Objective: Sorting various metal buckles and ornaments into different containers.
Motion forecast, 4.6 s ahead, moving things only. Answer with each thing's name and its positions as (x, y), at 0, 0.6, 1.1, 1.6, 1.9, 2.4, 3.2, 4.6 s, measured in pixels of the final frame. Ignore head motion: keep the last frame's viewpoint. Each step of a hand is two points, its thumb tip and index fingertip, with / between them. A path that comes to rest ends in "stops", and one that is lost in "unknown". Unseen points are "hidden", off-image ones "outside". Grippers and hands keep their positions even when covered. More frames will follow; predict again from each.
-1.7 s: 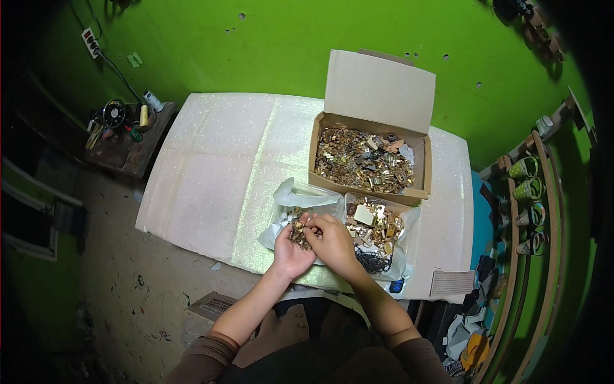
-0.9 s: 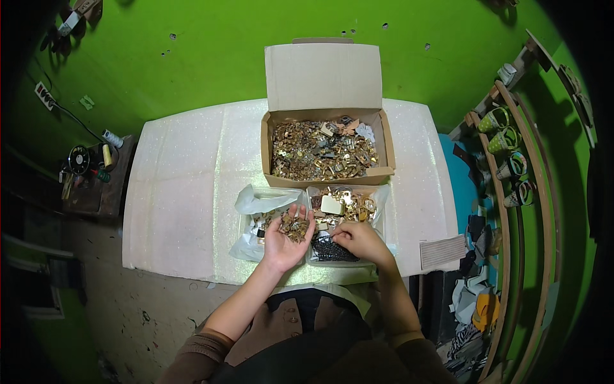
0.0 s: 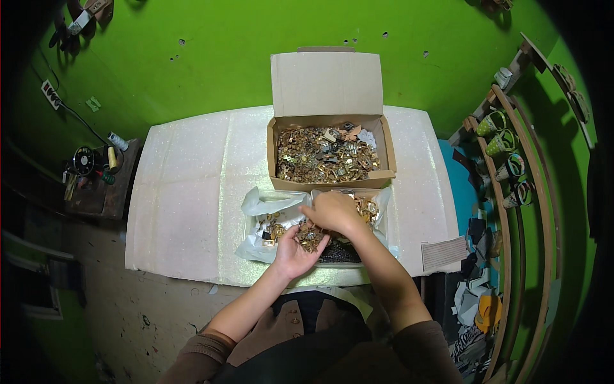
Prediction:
handful of small gold buckles: (308, 236) (307, 236) (309, 237) (303, 234) (292, 227) (294, 226) (299, 235) (300, 234)
small dark metal link: hidden (297, 217) (298, 221) (310, 213) (338, 235) hidden hidden hidden
left hand: (299, 224)/(313, 218) (300, 224)/(313, 218) (298, 221)/(311, 216) (295, 220)/(305, 215) (285, 214)/(291, 210) (286, 214)/(291, 209) (293, 221)/(302, 213) (295, 219)/(305, 211)
right hand: (305, 209)/(315, 220) (293, 210)/(295, 214) (296, 215)/(294, 222) (318, 206)/(312, 209) (341, 230)/(340, 235) (351, 256)/(347, 254) (312, 232)/(315, 226) (329, 226)/(324, 222)

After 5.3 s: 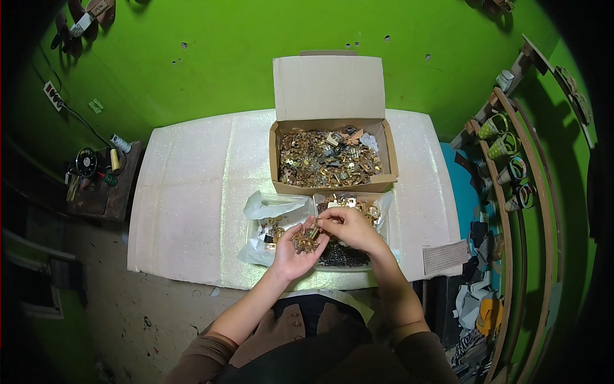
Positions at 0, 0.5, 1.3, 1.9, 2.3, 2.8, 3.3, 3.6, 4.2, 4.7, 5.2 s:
handful of small gold buckles: (305, 241) (303, 239) (300, 234) (299, 236) (286, 239) (254, 256) (268, 250) (264, 245) (261, 233) (266, 235) (280, 242)
gold ring buckle: (315, 229) (328, 220) (343, 210) hidden hidden hidden hidden hidden hidden hidden hidden
small silver buckle: hidden hidden hidden (316, 230) (318, 222) (305, 239) hidden hidden hidden hidden hidden
left hand: (300, 225)/(311, 217) (298, 226)/(309, 217) (292, 222)/(306, 207) (291, 222)/(304, 209) (275, 227)/(283, 210) (242, 246)/(247, 229) (255, 240)/(267, 222) (253, 235)/(268, 218) (246, 228)/(264, 211) (247, 228)/(264, 215) (257, 229)/(273, 220)
right hand: (320, 225)/(317, 223) (336, 212)/(332, 213) (311, 246)/(314, 238) (325, 227)/(320, 230) (328, 220)/(325, 223) (298, 243)/(299, 236) (272, 254)/(271, 235) (260, 255)/(264, 230) (255, 242)/(261, 220) (276, 227)/(268, 223) (291, 236)/(283, 233)

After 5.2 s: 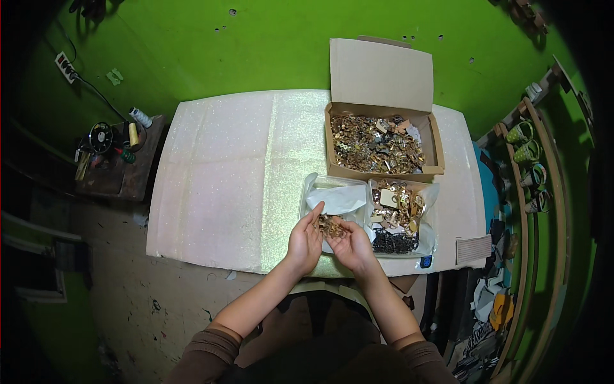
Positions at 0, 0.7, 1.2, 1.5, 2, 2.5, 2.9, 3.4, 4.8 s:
white plastic bag: (338, 201) (332, 201) (334, 197) (327, 195) stops
handful of mixed metal ornaments: hidden hidden hidden hidden hidden (404, 128) (404, 128) (390, 126) (384, 123)
left hand: (311, 213)/(325, 204) (303, 206)/(313, 203) (304, 193)/(309, 192) (293, 188)/(306, 181) (343, 191)/(360, 183) (382, 153)/(379, 149) (385, 139)/(376, 136) (379, 132)/(371, 126) (367, 118)/(363, 128)
right hand: (343, 221)/(333, 217) (352, 204)/(346, 194) (352, 185)/(349, 172) (358, 195)/(351, 181) (414, 185)/(390, 182) (433, 153)/(426, 143) (401, 147)/(403, 135) (384, 134)/(399, 132) (375, 139)/(382, 124)

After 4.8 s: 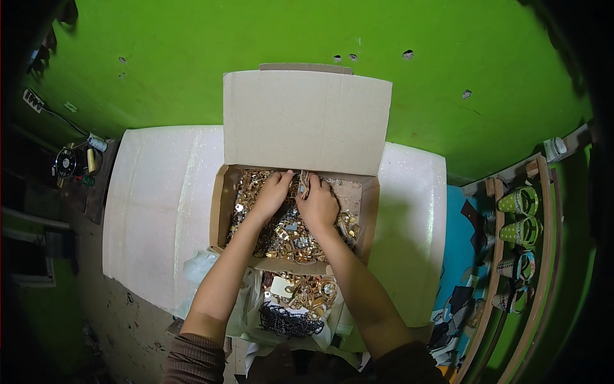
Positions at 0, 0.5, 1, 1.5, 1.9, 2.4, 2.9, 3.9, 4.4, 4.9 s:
handful of mixed metal ornaments: (302, 186) (302, 194) (284, 214) (274, 218) (270, 219) (238, 216) (237, 246) (253, 281) (217, 320) (214, 329)
white butterfly ornament: hidden hidden hidden (278, 196) (273, 196) (240, 189) (237, 207) (259, 241) (224, 279) (227, 295)
tan rectangular buckle: hidden hidden hidden (297, 212) (292, 212) (263, 200) (268, 217) (284, 257) (252, 293) (247, 312)
left hand: (289, 171)/(290, 178) (258, 178)/(267, 178) (275, 198)/(297, 196) (264, 197)/(281, 187) (259, 194)/(277, 188) (225, 190)/(245, 179) (223, 205)/(246, 191) (244, 237)/(269, 231) (215, 274)/(234, 270) (213, 289)/(234, 290)
right hand: (300, 197)/(315, 176) (302, 201)/(306, 184) (302, 213)/(297, 185) (325, 203)/(316, 182) (345, 206)/(342, 207) (367, 220)/(362, 200) (283, 218)/(280, 208) (303, 282)/(290, 276) (301, 331)/(303, 323) (297, 334)/(298, 328)

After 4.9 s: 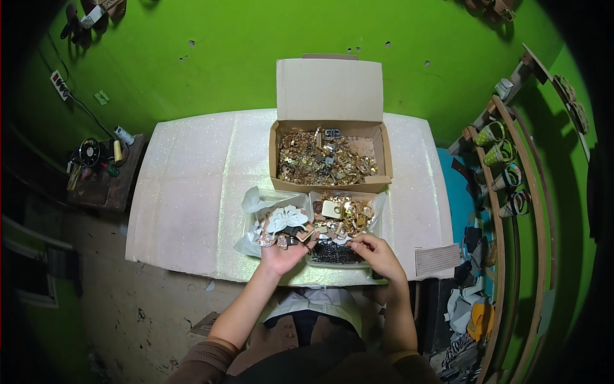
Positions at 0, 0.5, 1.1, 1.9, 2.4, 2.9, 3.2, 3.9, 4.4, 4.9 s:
handful of mixed metal ornaments: (284, 236) (280, 230) (291, 226) (293, 215) (288, 211) (298, 214) (298, 215) (291, 211) stops
white butterfly ornament: (287, 218) (278, 212) (293, 207) (293, 197) (286, 192) (299, 195) (300, 196) (292, 193) (291, 194) (285, 194)
tan rectangular buckle: (305, 233) (300, 222) (314, 217) (313, 205) (307, 199) (320, 201) (322, 203) (316, 199) (315, 200) (310, 199)
left hand: (272, 216)/(293, 212) (270, 214)/(286, 204) (284, 209)/(303, 199) (280, 198)/(298, 191) (276, 196)/(292, 187) (292, 196)/(308, 188) (291, 196)/(306, 189) (286, 193)/(301, 184) (286, 196)/(300, 186) (281, 196)/(296, 185)
right hand: (353, 246)/(350, 245) (330, 238)/(326, 233) (341, 251)/(341, 243) (317, 223)/(327, 223) (344, 230)/(346, 229) (339, 229)/(339, 227) (340, 226)/(339, 226) (348, 242)/(347, 242) (336, 254)/(335, 246) (346, 248)/(340, 246)

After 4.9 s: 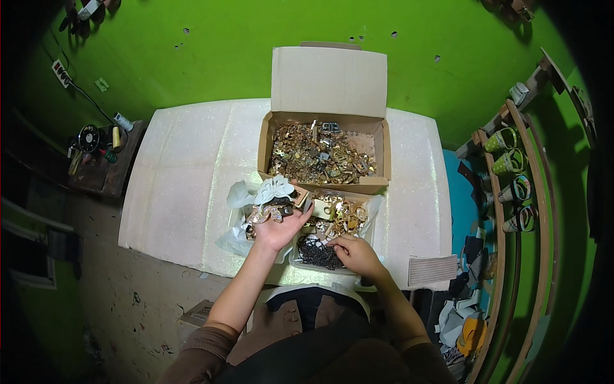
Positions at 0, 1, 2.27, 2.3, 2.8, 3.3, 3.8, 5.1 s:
handful of mixed metal ornaments: (274, 209) (291, 221) (272, 212) (272, 212) (285, 215) (291, 217) (284, 211) (297, 212)
white butterfly ornament: (273, 189) (288, 200) (319, 207) (318, 207) hidden hidden hidden hidden
tan rectangular buckle: (299, 196) hidden (292, 201) (292, 201) (302, 206) (311, 210) (300, 200) (321, 193)
black square ornament: hidden (300, 214) (278, 204) (279, 204) (297, 209) (315, 197) hidden hidden
left hand: (269, 191)/(286, 181) (288, 202)/(308, 197) (259, 194)/(278, 182) (260, 194)/(279, 182) (279, 197)/(299, 188) (286, 199)/(305, 192) (272, 195)/(290, 184) (288, 196)/(306, 188)
right hand: (335, 251)/(330, 247) (312, 208)/(303, 199) (324, 204)/(330, 198) (325, 204)/(331, 198) (307, 213)/(309, 196) (321, 200)/(319, 192) (355, 208)/(356, 204) (333, 198)/(329, 192)

